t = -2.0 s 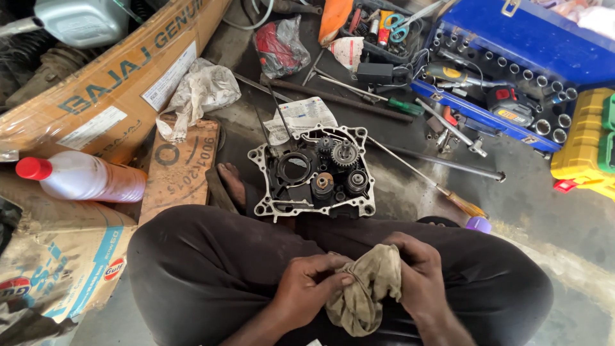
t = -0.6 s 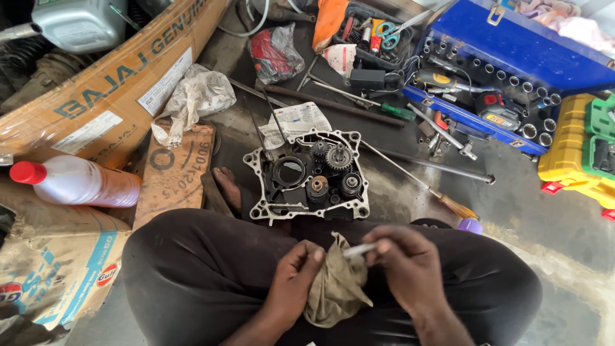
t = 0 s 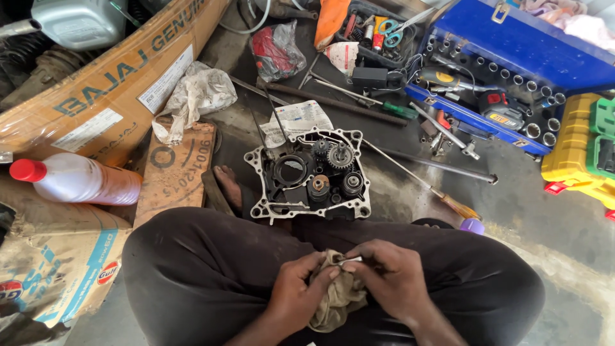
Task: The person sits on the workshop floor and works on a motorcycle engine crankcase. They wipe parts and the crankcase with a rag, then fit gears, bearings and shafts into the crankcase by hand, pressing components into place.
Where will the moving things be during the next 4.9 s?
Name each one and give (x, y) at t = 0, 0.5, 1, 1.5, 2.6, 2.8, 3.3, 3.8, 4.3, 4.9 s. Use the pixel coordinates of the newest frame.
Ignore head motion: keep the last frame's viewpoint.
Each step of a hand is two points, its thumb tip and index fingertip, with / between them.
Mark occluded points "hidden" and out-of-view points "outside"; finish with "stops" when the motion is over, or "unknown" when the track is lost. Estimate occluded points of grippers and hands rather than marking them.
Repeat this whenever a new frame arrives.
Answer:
dirty khaki rag: (336, 296) (330, 294) (328, 283) (332, 260) (339, 294) (336, 292) (326, 272) (417, 148) (332, 148) (369, 150)
short steel shaft: (350, 259) (358, 254) (366, 248) (352, 247) (349, 261) (349, 269) hidden hidden hidden hidden
left hand: (337, 273)/(340, 265) (332, 261)/(332, 273) (316, 246)/(327, 265) (306, 242)/(325, 235) (341, 276)/(343, 264) (336, 278)/(331, 265) (302, 246)/(320, 257) (334, 188)/(322, 181) (292, 131)/(285, 133) (322, 143)/(321, 129)
right hand: (348, 266)/(350, 255) (342, 266)/(351, 270) (374, 254)/(373, 240) (353, 256)/(349, 231) (354, 267)/(349, 261) (352, 264)/(355, 268) (364, 240)/(352, 236) (413, 161)/(418, 162) (342, 162)/(337, 138) (369, 158)/(375, 133)

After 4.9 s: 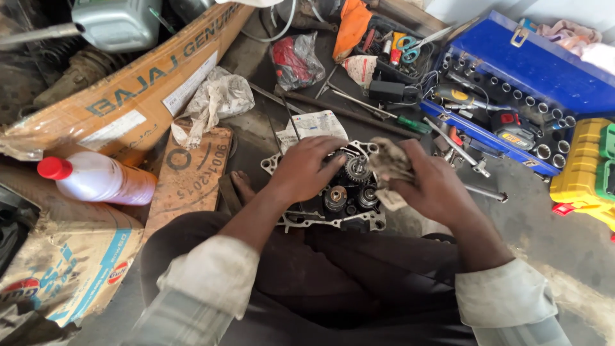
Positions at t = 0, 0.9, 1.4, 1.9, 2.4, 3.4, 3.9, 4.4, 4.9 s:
dirty khaki rag: (389, 170) (354, 181) (371, 182) (429, 189) (405, 205) (403, 191) stops
left hand: (341, 160)/(341, 145) (346, 154)/(354, 149) (349, 171)/(357, 156) (345, 162)/(355, 155) (326, 172)/(317, 171) (332, 195)/(324, 198) (329, 189)/(320, 198) (334, 194)/(328, 200) (333, 192)/(322, 200)
right hand: (389, 178)/(396, 153) (372, 190)/(361, 165) (383, 190)/(371, 169) (422, 178)/(432, 163) (421, 200)/(419, 184) (412, 189)/(412, 178) (427, 183)/(415, 180) (426, 183)/(414, 181) (417, 186)/(405, 183)

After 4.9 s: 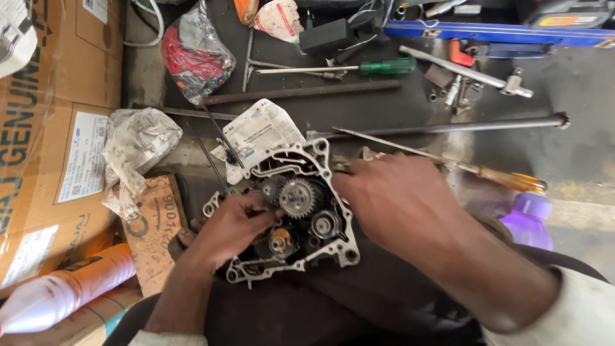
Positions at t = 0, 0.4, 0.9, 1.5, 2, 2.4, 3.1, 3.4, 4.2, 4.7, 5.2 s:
left hand: (278, 215)/(269, 228) (276, 221)/(270, 231) (298, 257)/(280, 213) (295, 253)/(281, 211) (265, 259)/(272, 219) (266, 219)/(261, 228) (268, 227)/(263, 224) (269, 227)/(264, 226) (269, 224)/(265, 231) (220, 204)/(219, 214) (200, 160)/(193, 154)
right hand: (364, 195)/(350, 190) (370, 196)/(366, 186) (376, 214)/(368, 202) (351, 213)/(362, 207) (279, 287)/(263, 247) (252, 287)/(264, 248) (293, 226)/(297, 210) (294, 223)/(300, 208) (298, 218)/(309, 208) (291, 224)/(300, 206) (292, 214)/(306, 198)

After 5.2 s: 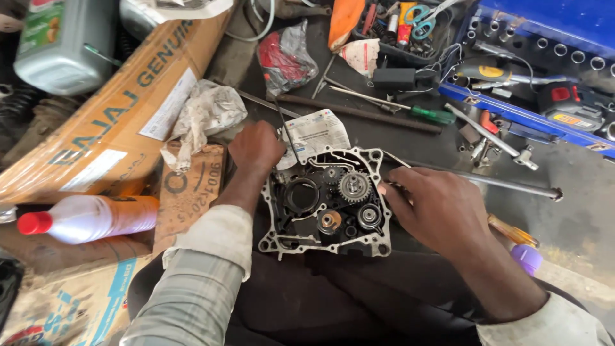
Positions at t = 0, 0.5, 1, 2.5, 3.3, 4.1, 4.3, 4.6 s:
metal gear shift fork: (284, 146) (282, 143) (280, 140) (340, 188) (332, 194) (362, 180) (366, 176) hidden
left hand: (281, 142)/(275, 136) (282, 143)/(273, 139) (280, 144)/(271, 148) (337, 184)/(338, 188) (326, 193)/(329, 195) (341, 204)/(348, 184) (341, 207)/(352, 183) (376, 212)/(387, 190)
right hand: (384, 189)/(393, 183) (386, 189)/(391, 178) (389, 189)/(392, 179) (395, 196)/(399, 186) (394, 192)/(398, 185) (433, 206)/(437, 191) (445, 194)/(449, 181) (448, 201)/(451, 177)

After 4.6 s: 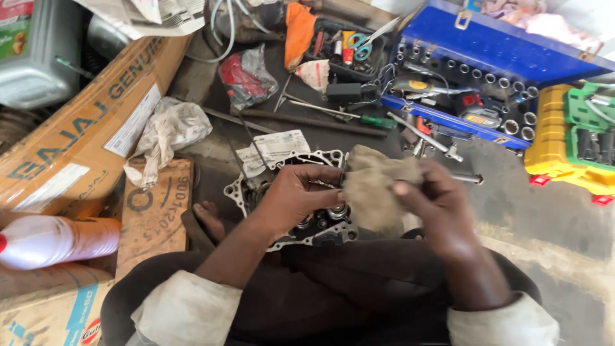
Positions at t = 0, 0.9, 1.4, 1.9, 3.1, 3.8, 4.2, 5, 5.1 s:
dirty khaki rag: (377, 187) (369, 194) (376, 201) (395, 179) (382, 177) stops
metal gear shift fork: hidden hidden (354, 192) (356, 185) (357, 185) (356, 186) (352, 194) (332, 168) (332, 168)
left hand: (343, 200)/(349, 182) (355, 222)/(360, 208) (352, 215)/(350, 190) (346, 207)/(344, 189) (328, 199)/(343, 180) (339, 199)/(347, 176) (341, 202)/(340, 193) (318, 185)/(320, 174) (318, 186)/(320, 176)
right hand: (399, 185)/(400, 166) (362, 195)/(366, 177) (365, 203)/(360, 186) (419, 147)/(394, 159) (372, 182)/(360, 191) (364, 191)/(359, 198) (360, 197)/(359, 203) (370, 196)/(366, 193) (370, 196)/(367, 194)

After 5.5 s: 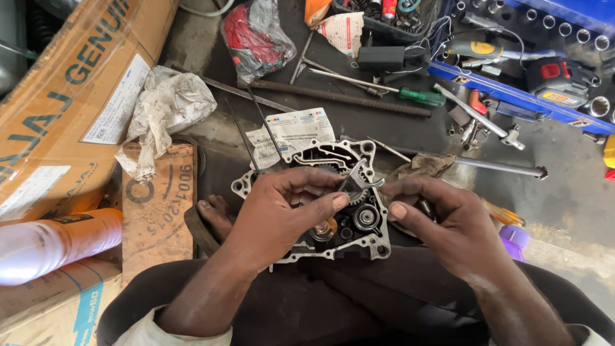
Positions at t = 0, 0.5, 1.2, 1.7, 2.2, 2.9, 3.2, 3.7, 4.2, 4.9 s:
metal gear shift fork: (357, 181) (367, 204) (369, 210) (372, 213) (314, 195) (315, 203) (316, 200) (318, 200) (312, 203) (294, 205)
left hand: (342, 202)/(344, 182) (346, 201)/(356, 197) (344, 195)/(356, 200) (355, 209)/(360, 212) (300, 201)/(305, 199) (303, 208)/(300, 209) (305, 202)/(302, 203) (305, 204)/(302, 202) (302, 208)/(296, 204) (285, 205)/(283, 204)
right hand: (396, 209)/(388, 193) (380, 221)/(380, 187) (384, 200)/(386, 213) (383, 199)/(385, 206) (396, 191)/(393, 198) (393, 188)/(393, 188) (388, 191)/(393, 185) (384, 199)/(392, 190) (382, 204)/(392, 196) (380, 208)/(393, 202)

